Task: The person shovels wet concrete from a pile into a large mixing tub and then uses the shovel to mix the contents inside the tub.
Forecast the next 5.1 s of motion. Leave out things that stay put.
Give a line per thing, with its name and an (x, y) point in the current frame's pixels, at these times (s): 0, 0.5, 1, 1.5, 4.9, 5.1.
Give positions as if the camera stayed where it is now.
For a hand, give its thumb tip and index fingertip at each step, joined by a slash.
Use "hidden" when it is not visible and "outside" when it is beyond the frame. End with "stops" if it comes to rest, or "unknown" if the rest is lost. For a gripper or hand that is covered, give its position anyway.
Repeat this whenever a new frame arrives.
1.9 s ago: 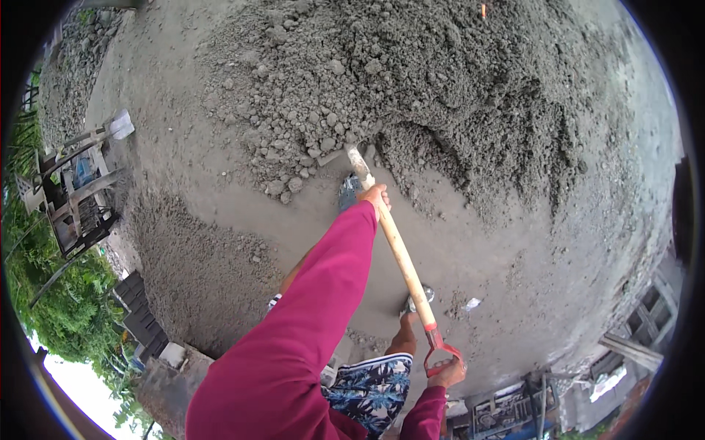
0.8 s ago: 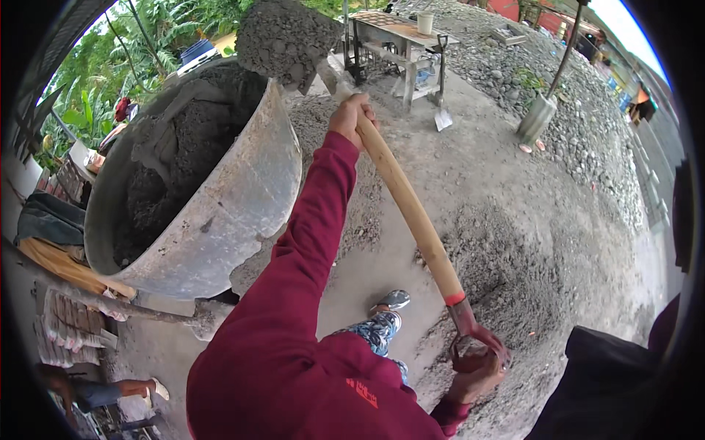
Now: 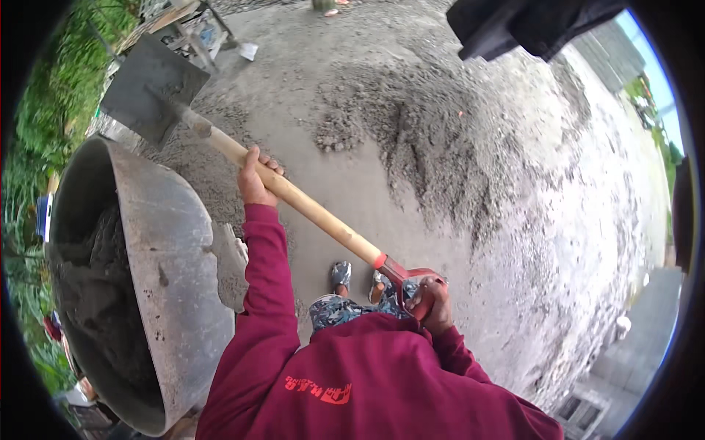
wooden shovel with red D-grip: (275, 184) (448, 316) (481, 306) (495, 246) (470, 298) (479, 274)
left hand: (259, 148)/(260, 156) (444, 314)/(441, 315) (473, 319)/(470, 321) (487, 259)/(484, 261) (464, 308)/(460, 311) (475, 289)/(472, 292)
right hand: (430, 284)/(427, 286) (472, 407)/(470, 409) (494, 373)/(493, 377) (506, 298)/(505, 299) (494, 365)/(493, 367) (498, 333)/(495, 336)

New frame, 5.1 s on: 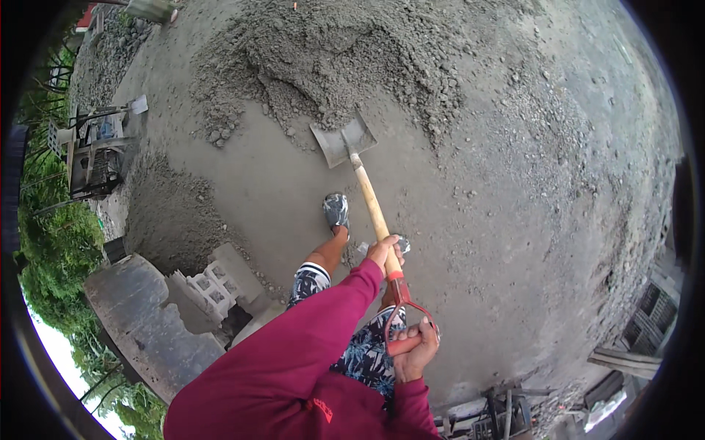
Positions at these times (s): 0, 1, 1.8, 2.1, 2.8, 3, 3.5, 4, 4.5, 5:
wooden shovel with red D-grip: (378, 220) (361, 160) (384, 240) (375, 272) (91, 318) (133, 330) (146, 271) (370, 279) (299, 152) (322, 186)
left hand: (399, 236)/(397, 241) (358, 131)/(360, 143) (390, 220)/(389, 226) (389, 262)/(388, 267) (78, 307)/(83, 311) (92, 322)/(97, 322) (157, 245)/(162, 252) (382, 273)/(380, 275) (329, 176)/(328, 180) (352, 225)/(351, 229)
right hand: (430, 325)/(420, 335) (440, 263)/(437, 265) (459, 393)/(457, 391) (447, 438)/(451, 435) (152, 317)/(153, 312) (136, 343)/(130, 332) (282, 344)/(290, 343) (408, 393)/(409, 395) (333, 234)/(331, 243) (370, 292)/(367, 297)

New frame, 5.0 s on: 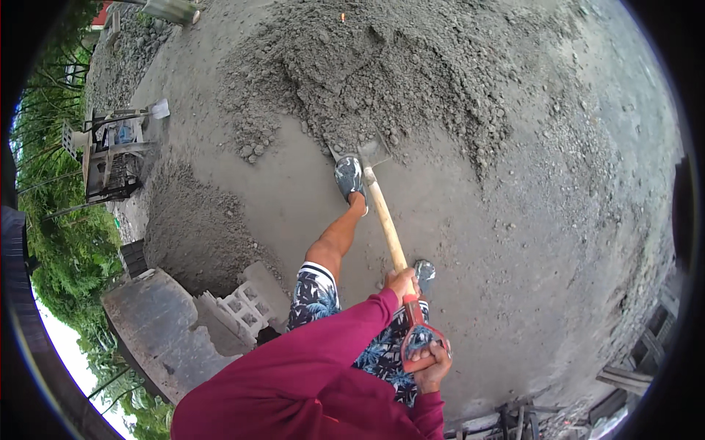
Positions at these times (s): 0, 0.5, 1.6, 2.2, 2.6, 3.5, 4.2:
wooden shovel with red D-grip: (389, 229) (391, 179) (414, 248) (332, 323) (140, 348) (329, 332) (520, 318)
left hand: (413, 268)/(412, 271) (418, 210)/(418, 218) (416, 223)/(415, 227) (326, 304)/(328, 307) (122, 330)/(127, 331) (318, 292)/(316, 295) (515, 311)/(513, 313)
right hand: (435, 341)/(431, 345) (463, 268)/(464, 270) (495, 376)/(490, 375) (465, 426)/(457, 427) (270, 391)/(278, 383) (460, 415)/(462, 414) (538, 424)/(534, 420)

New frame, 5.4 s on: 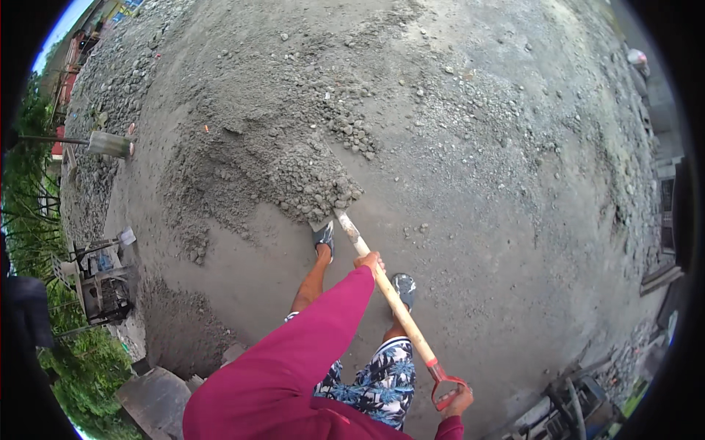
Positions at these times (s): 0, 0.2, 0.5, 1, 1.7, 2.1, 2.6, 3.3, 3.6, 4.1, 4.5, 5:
wooden shovel with red D-grip: (377, 273) (393, 317) (385, 360) (163, 392) (162, 397) (362, 334) (352, 266) (323, 200) (335, 203) (335, 221) (363, 270) (334, 326)
left hand: (379, 253)/(378, 255) (399, 304)/(399, 308) (392, 346)/(392, 349) (151, 381)/(153, 383) (152, 388)/(157, 387) (373, 314)/(375, 317) (375, 269)/(375, 274) (351, 215)/(356, 228) (324, 190)/(332, 205) (329, 201)/(329, 204) (365, 254)/(367, 258) (326, 309)/(331, 315)
right hand: (463, 385)/(460, 384) (482, 437)/(474, 433) outside (274, 410)/(275, 407) (237, 413)/(247, 408) (464, 433)/(464, 432) (419, 337)/(416, 347) (412, 249)/(415, 248) (437, 261)/(434, 265) (449, 296)/(445, 299) (499, 394)/(502, 388) (469, 432)/(477, 417)

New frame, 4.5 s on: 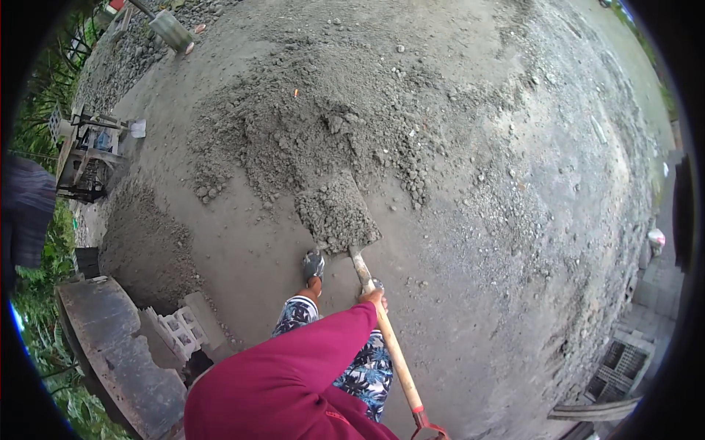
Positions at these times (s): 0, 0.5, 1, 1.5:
wooden shovel with red D-grip: (376, 302) (337, 339) (82, 311) (88, 329)
left hand: (383, 291)/(382, 295) (338, 323)/(339, 329) (68, 290)/(73, 293) (77, 321)/(80, 322)
right hand: (431, 434)/(434, 430) outside (171, 336)/(178, 334) (140, 322)/(143, 313)

